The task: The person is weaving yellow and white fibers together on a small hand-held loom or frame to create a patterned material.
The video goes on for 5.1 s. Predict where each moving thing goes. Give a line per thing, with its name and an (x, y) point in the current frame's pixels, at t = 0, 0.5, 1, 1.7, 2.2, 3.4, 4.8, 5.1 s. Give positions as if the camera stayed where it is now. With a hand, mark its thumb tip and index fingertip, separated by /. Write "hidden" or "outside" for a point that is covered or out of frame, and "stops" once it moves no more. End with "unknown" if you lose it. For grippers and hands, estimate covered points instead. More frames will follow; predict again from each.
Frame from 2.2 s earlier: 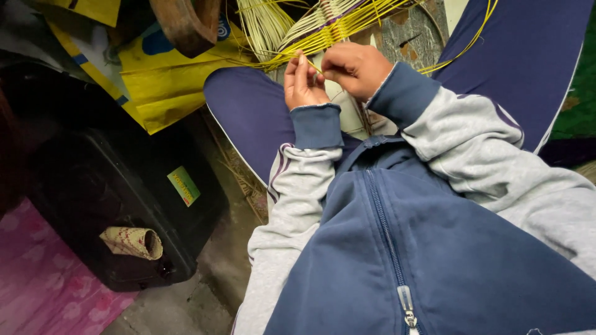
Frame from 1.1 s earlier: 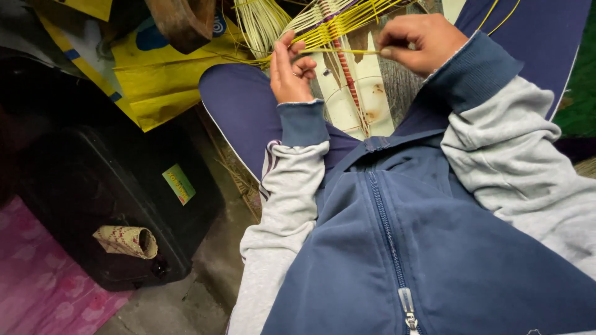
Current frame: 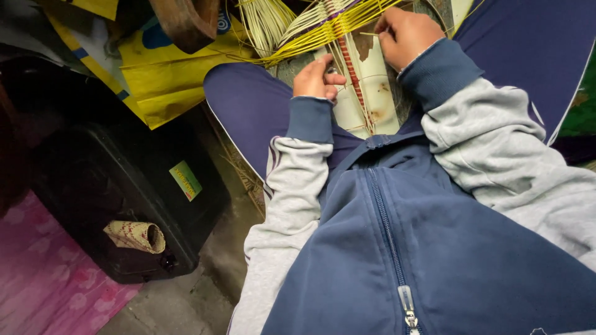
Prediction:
yellow fiber strand: (371, 34) (367, 44) (361, 44) (357, 44) (353, 47) (346, 54) (316, 60) (309, 62)
left hand: (320, 62)/(330, 55) (325, 57)/(341, 54) (333, 60)/(345, 58) (332, 59)/(340, 53) (335, 63)/(336, 55) (330, 67)/(338, 52) (298, 62)/(307, 61) (299, 63)/(305, 64)
right hand: (387, 34)/(384, 30) (381, 42)/(381, 41) (374, 40)/(374, 41) (368, 36)/(370, 31) (362, 40)/(368, 40) (364, 43)/(368, 43) (371, 33)/(376, 30) (362, 37)/(368, 36)

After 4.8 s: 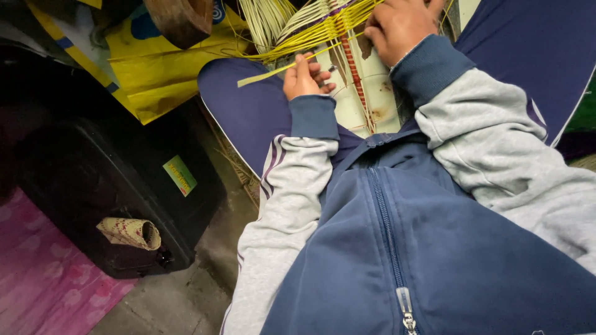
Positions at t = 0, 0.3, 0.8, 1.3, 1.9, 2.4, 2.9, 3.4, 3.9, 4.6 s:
yellow fiber strand: (315, 55) (308, 57) (303, 59) (300, 58) (307, 56) (299, 54) (298, 52) (307, 45) (307, 48) (313, 48)
left hand: (296, 57)/(306, 56) (298, 58)/(304, 59) (310, 51)/(315, 50) (311, 48)/(319, 47) (322, 45)/(326, 46) (302, 50)/(304, 52) (305, 47)/(312, 51) (316, 42)/(322, 46) (304, 47)/(309, 54) (308, 48)/(312, 51)
right hand: (372, 27)/(377, 24) (362, 31)/(369, 30) (360, 29)/(362, 16) (345, 56)/(322, 29) (363, 25)/(363, 16) (359, 27)/(365, 17) (364, 26)/(367, 16) (360, 29)/(363, 22) (365, 31)/(370, 26) (362, 34)/(366, 23)

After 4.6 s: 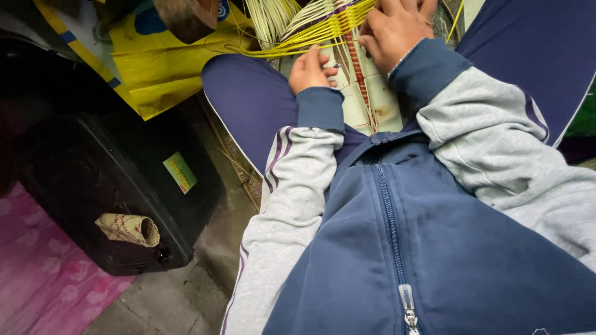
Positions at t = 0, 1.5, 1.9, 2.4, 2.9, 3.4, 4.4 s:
left hand: (312, 48)/(315, 51) (313, 46)/(318, 52) (310, 50)/(319, 51) (332, 52)/(341, 46) (330, 53)/(341, 42) (335, 49)/(347, 41) (326, 40)/(332, 58)
right hand: (367, 36)/(372, 25) (365, 28)/(374, 20) (362, 26)/(375, 5) (358, 45)/(356, 48) (362, 34)/(361, 44) (374, 33)/(361, 39) (363, 26)/(364, 33)

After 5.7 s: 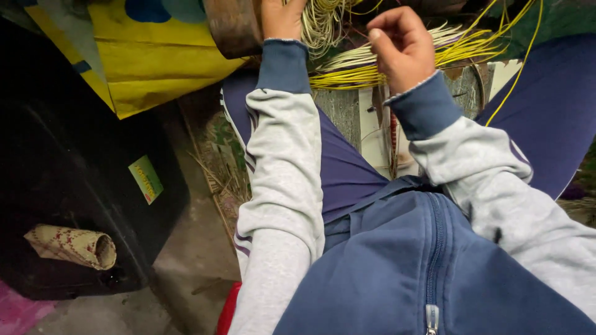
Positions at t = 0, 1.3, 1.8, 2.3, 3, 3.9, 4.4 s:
yellow fiber strand: hidden hidden (358, 13) (408, 78) (434, 134) outside (456, 105)
right hand: (375, 35)/(375, 28) outside/(381, 28) (358, 34)/(362, 31) (431, 151)/(433, 148) (438, 157)/(439, 152) outside (495, 126)/(495, 127)

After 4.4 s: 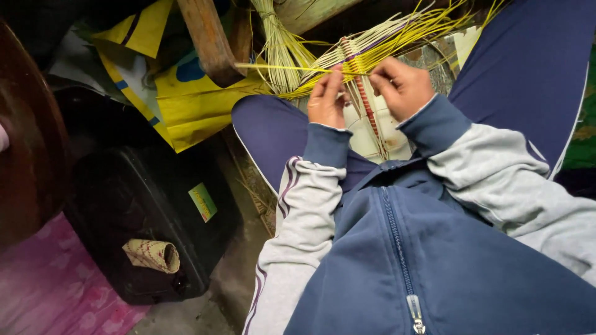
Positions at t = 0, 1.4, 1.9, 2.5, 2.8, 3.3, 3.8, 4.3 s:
yellow fiber strand: (349, 73) (356, 72) (350, 81) (353, 79) (359, 66) (347, 76) (342, 84) (326, 83)
left hand: (335, 77)/(336, 74) (339, 81)/(336, 75) (355, 90)/(348, 89) (347, 84)/(345, 79) (323, 80)/(321, 78) (345, 84)/(341, 79) (336, 83)/(334, 82) (291, 86)/(291, 86)
right hand: (378, 79)/(376, 80) (371, 68)/(372, 66) (357, 83)/(355, 80) (359, 82)/(359, 76) (401, 47)/(403, 40) (352, 75)/(352, 75) (348, 82)/(351, 80) (363, 75)/(363, 75)

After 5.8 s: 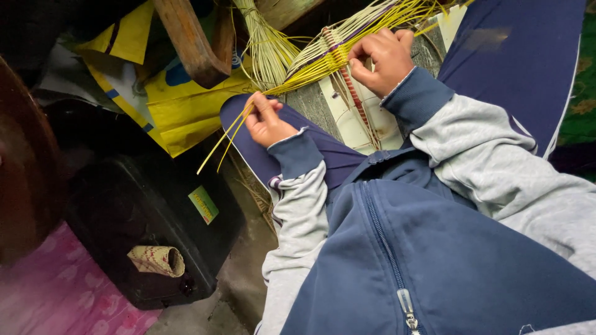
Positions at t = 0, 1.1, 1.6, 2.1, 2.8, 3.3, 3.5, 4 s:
yellow fiber strand: (303, 82) (292, 82) (310, 82) (293, 83) (315, 76) (329, 70) stops
left hand: (259, 97)/(260, 93) (266, 92)/(263, 89) (319, 80)/(318, 79) (249, 98)/(245, 91) (300, 83)/(298, 81) (326, 79)/(320, 69) (320, 78)/(319, 75) (314, 77)/(315, 75)
right hand: (353, 61)/(353, 61) (347, 65)/(348, 65) (335, 75)/(336, 74) (354, 59)/(354, 61) (349, 66)/(350, 66) (343, 69)/(343, 68) (337, 79)/(337, 69) (342, 67)/(347, 61)

